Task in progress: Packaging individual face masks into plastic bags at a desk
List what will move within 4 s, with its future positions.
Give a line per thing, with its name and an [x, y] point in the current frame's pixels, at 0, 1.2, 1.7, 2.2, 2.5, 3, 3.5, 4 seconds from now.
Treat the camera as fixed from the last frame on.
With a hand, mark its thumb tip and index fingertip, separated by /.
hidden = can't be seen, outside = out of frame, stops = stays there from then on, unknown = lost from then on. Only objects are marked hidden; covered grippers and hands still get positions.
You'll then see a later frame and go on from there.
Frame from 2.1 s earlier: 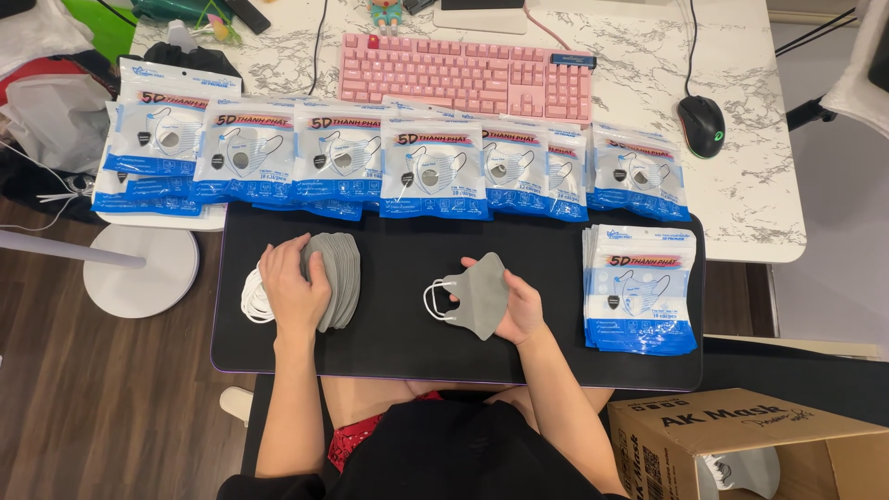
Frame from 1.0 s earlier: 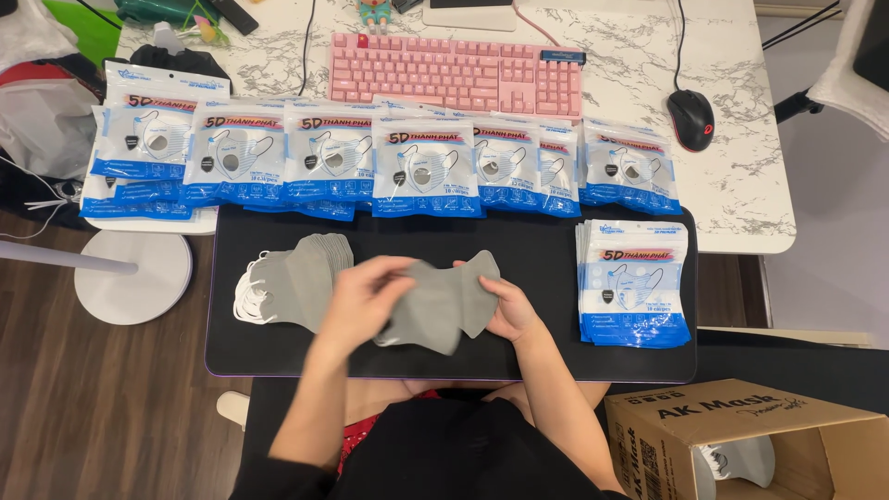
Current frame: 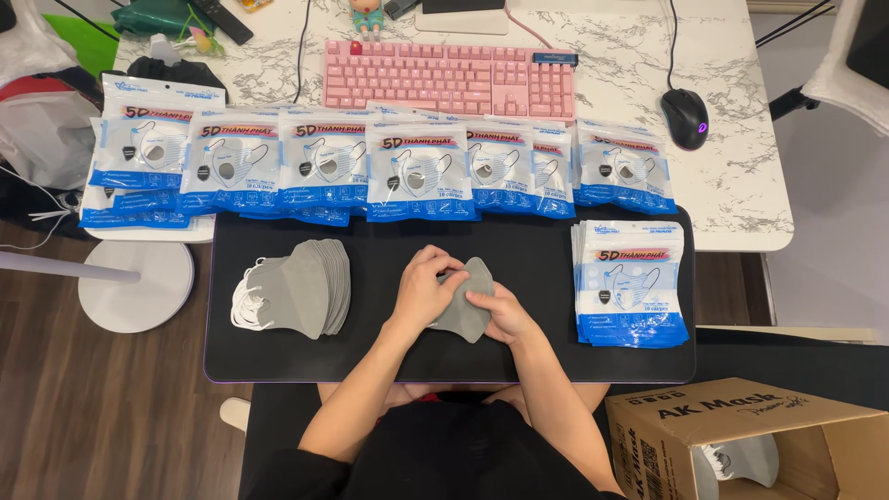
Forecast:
small bunch of grey face masks: [465, 303] [472, 290] [473, 289] [471, 288] [474, 289] [481, 291] [482, 290] [471, 288]
grey face mask: [296, 292] [296, 292] [299, 285] [302, 298] [387, 294] [478, 287] [481, 288] hidden
left hand: [466, 273]/[462, 266] [302, 264]/[294, 244] [304, 263]/[291, 245] [287, 278]/[282, 283] [374, 284]/[373, 269] [473, 263]/[473, 251] [478, 266]/[476, 255] [393, 253]/[391, 241]
right hand: [467, 294]/[456, 279] [478, 285]/[463, 258] [480, 284]/[464, 259] [480, 285]/[463, 259] [480, 284]/[464, 259] [492, 273]/[476, 265] [483, 284]/[473, 263] [477, 286]/[466, 259]

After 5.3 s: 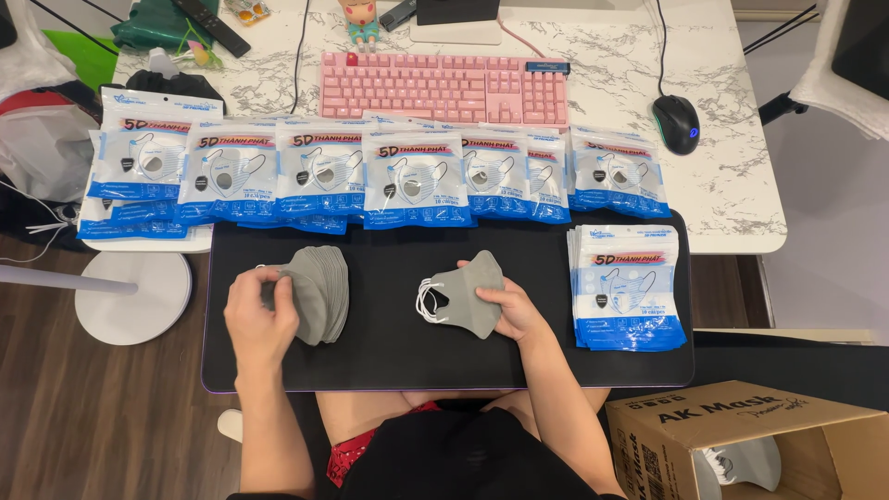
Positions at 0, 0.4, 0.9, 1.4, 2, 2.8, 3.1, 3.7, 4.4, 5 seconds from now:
grey face mask: [300, 301] [432, 312] [475, 295] [479, 294] hidden hidden hidden hidden hidden hidden
grey face mask: hidden [297, 295] [297, 295] [297, 295] [297, 295] [297, 295] [297, 295] [302, 294] [354, 299] [476, 290]
left hand: [282, 277]/[278, 279] [422, 288]/[412, 257] [469, 271]/[469, 256] [477, 272]/[475, 257] [316, 257]/[315, 244] [301, 260]/[294, 246] [295, 262]/[286, 255] [290, 259]/[281, 262] [334, 278]/[329, 258] [470, 265]/[470, 255]
right hand: [475, 293]/[461, 265] [475, 291]/[461, 265] [485, 285]/[471, 274] [478, 292]/[468, 272] [476, 292]/[463, 265] [475, 292]/[462, 265] [476, 293]/[462, 266] [475, 293]/[461, 266] [476, 291]/[462, 265] [502, 260]/[471, 259]

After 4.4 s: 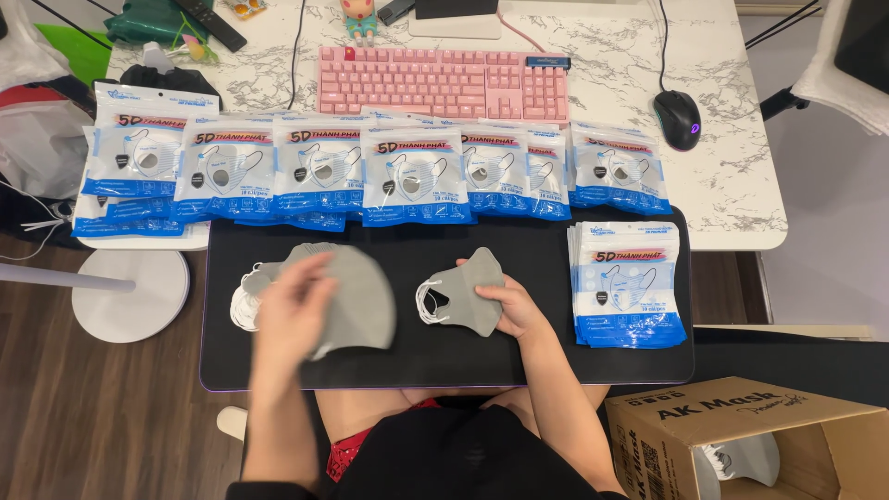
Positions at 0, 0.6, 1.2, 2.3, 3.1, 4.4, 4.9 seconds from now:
grey face mask: [351, 299] [476, 288] [476, 294] hidden hidden hidden hidden
grey face mask: hidden [298, 292] [298, 292] [298, 292] [299, 292] [477, 292] [474, 292]
left hand: [331, 278]/[326, 257] [469, 263]/[469, 253] [475, 270]/[474, 258] [294, 267]/[300, 251] [293, 267]/[286, 258] [470, 271]/[470, 261] [448, 285]/[466, 264]
right hand: [475, 290]/[461, 263] [501, 258]/[470, 257] [480, 288]/[470, 267] [475, 291]/[458, 261] [476, 294]/[465, 267] [493, 272]/[472, 263] [481, 285]/[470, 270]

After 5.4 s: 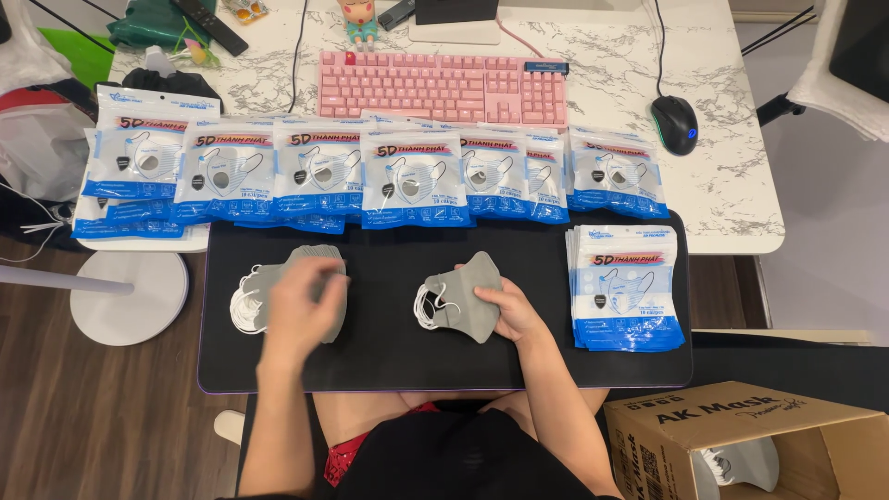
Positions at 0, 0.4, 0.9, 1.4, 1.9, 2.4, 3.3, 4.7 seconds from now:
grey face mask: [288, 293] [288, 293] [297, 298] [370, 301] [474, 296] [476, 294] hidden hidden
left hand: [339, 277]/[343, 264] [296, 287]/[288, 255] [286, 275]/[279, 274] [358, 269]/[352, 252] [468, 268]/[468, 260] [470, 265]/[466, 255] [445, 273]/[439, 256] [292, 275]/[280, 280]

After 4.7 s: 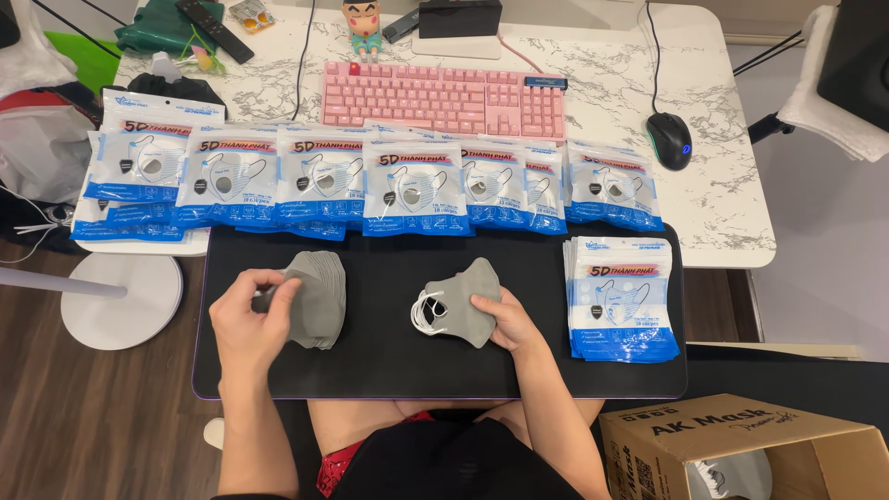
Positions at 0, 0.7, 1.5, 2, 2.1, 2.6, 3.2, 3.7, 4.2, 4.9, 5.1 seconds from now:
grey face mask: [304, 306] [472, 301] [472, 302] hidden hidden hidden hidden hidden hidden hidden hidden
grey face mask: hidden [297, 299] [297, 299] [297, 299] [297, 299] [297, 299] [295, 305] [464, 315] [473, 303] stops
left hand: [295, 278]/[283, 284] [472, 278]/[468, 267] [455, 287]/[453, 264] [301, 269]/[304, 254] [304, 273]/[307, 255] [307, 271]/[297, 251] [275, 271]/[282, 265] [468, 280]/[466, 264] [473, 271]/[470, 261] stops
right hand: [471, 296]/[461, 277] [482, 290]/[468, 280] [473, 301]/[466, 280] [473, 298]/[465, 276] [473, 296]/[464, 276] [473, 299]/[462, 278] [473, 299]/[462, 279] [478, 298]/[467, 281] [501, 275]/[474, 272] [470, 303]/[465, 281] [475, 298]/[466, 280]

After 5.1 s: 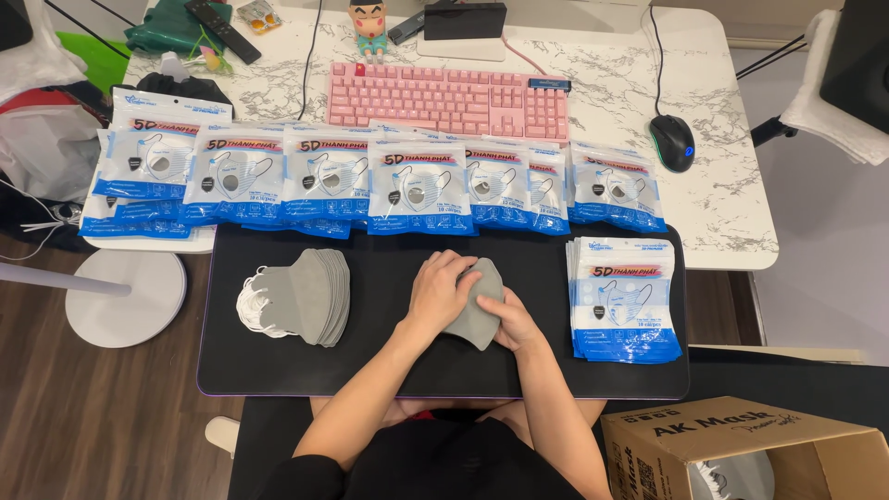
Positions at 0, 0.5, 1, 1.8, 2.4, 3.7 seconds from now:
grey face mask: [297, 297] [297, 297] [297, 297] [299, 297] [309, 301] [478, 303]
left hand: [478, 273]/[474, 262] [477, 280]/[493, 263] [389, 262]/[389, 236] [310, 275]/[294, 253] [290, 272]/[278, 279] [469, 277]/[471, 268]

